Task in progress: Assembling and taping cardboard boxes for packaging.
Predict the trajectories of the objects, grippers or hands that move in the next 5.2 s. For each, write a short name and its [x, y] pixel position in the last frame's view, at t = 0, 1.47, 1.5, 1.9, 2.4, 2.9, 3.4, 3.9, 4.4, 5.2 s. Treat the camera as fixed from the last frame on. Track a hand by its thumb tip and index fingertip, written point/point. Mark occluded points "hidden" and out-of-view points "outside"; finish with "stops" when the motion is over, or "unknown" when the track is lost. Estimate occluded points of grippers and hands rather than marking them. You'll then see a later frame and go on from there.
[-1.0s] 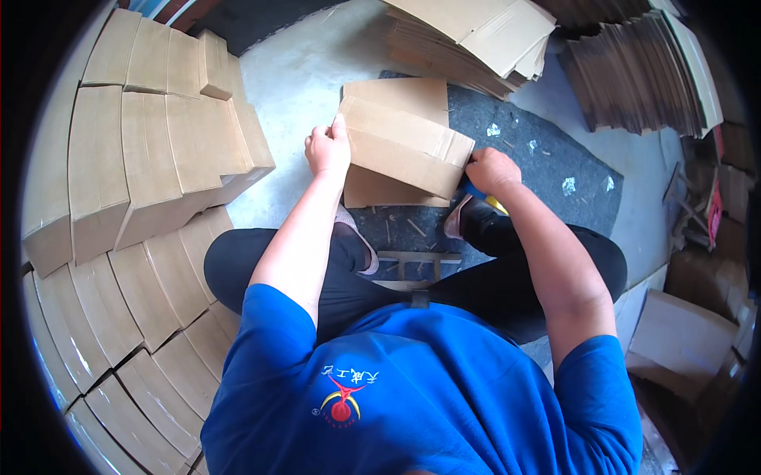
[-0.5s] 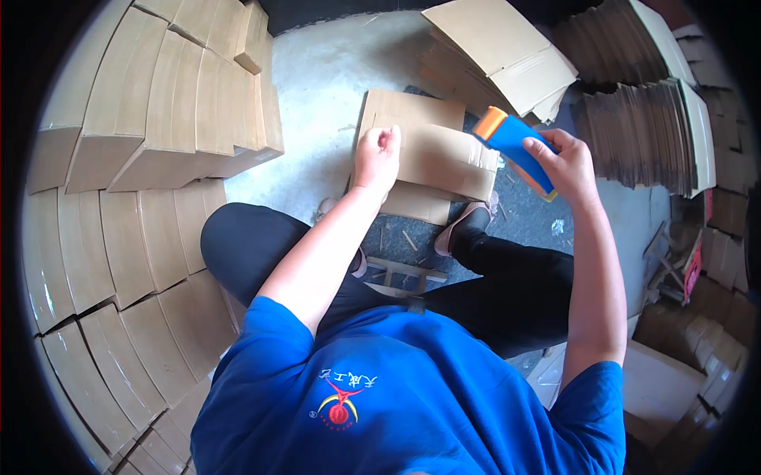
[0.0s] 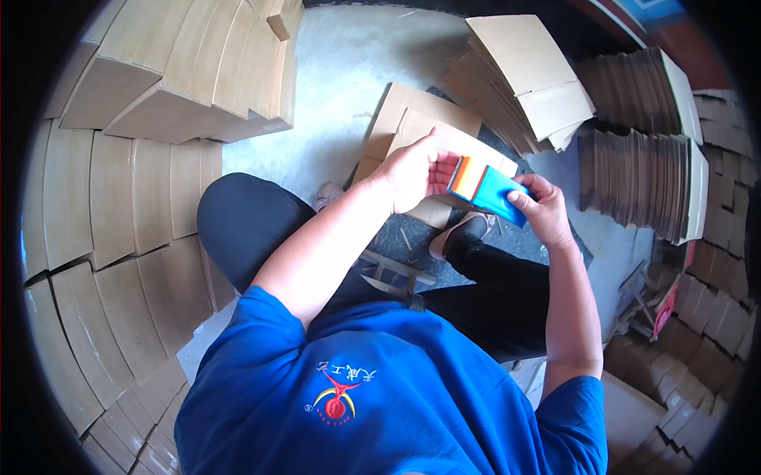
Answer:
small cardboard box: [449, 145] [433, 166] [436, 166] [433, 166] [441, 172] [444, 166] [453, 165] stops
blue and orange tape dispenser: [490, 190] [453, 156] [455, 156] [455, 156] [454, 155] [524, 196] [522, 197] [529, 204] [533, 204] [534, 210]
left hand: [438, 130]/[461, 158] [396, 132]/[397, 130] [398, 132]/[400, 130] [376, 132]/[373, 127] [410, 120]/[401, 126] [401, 120]/[394, 130] [474, 158]/[471, 130] [497, 223]/[506, 171] [502, 211]/[519, 172] [496, 205]/[499, 185]
right hand: [505, 195]/[511, 185] [458, 150]/[481, 155] [458, 150]/[481, 156] [460, 150]/[484, 156] [457, 147]/[480, 157] [532, 194]/[545, 202] [529, 194]/[541, 202] [536, 203]/[545, 211] [541, 202]/[548, 212] [538, 210]/[549, 215]

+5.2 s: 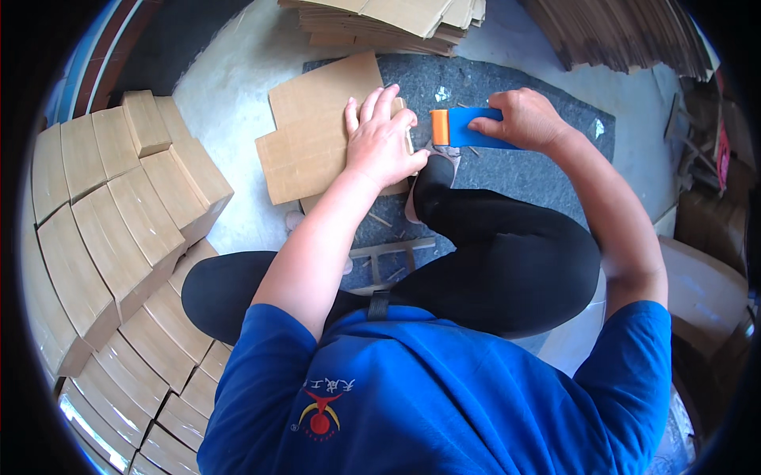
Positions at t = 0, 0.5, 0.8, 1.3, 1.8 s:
blue and orange tape dispenser: [473, 127] [496, 127] [448, 131] [466, 143] [488, 126]
left hand: [421, 151]/[409, 127] [429, 139]/[411, 120] [408, 126]/[411, 108] [392, 124]/[397, 111] [400, 125]/[402, 120]
right hand: [474, 126]/[500, 118] [500, 126]/[521, 121] [451, 128]/[473, 126] [423, 153]/[413, 117] [435, 133]/[435, 126]

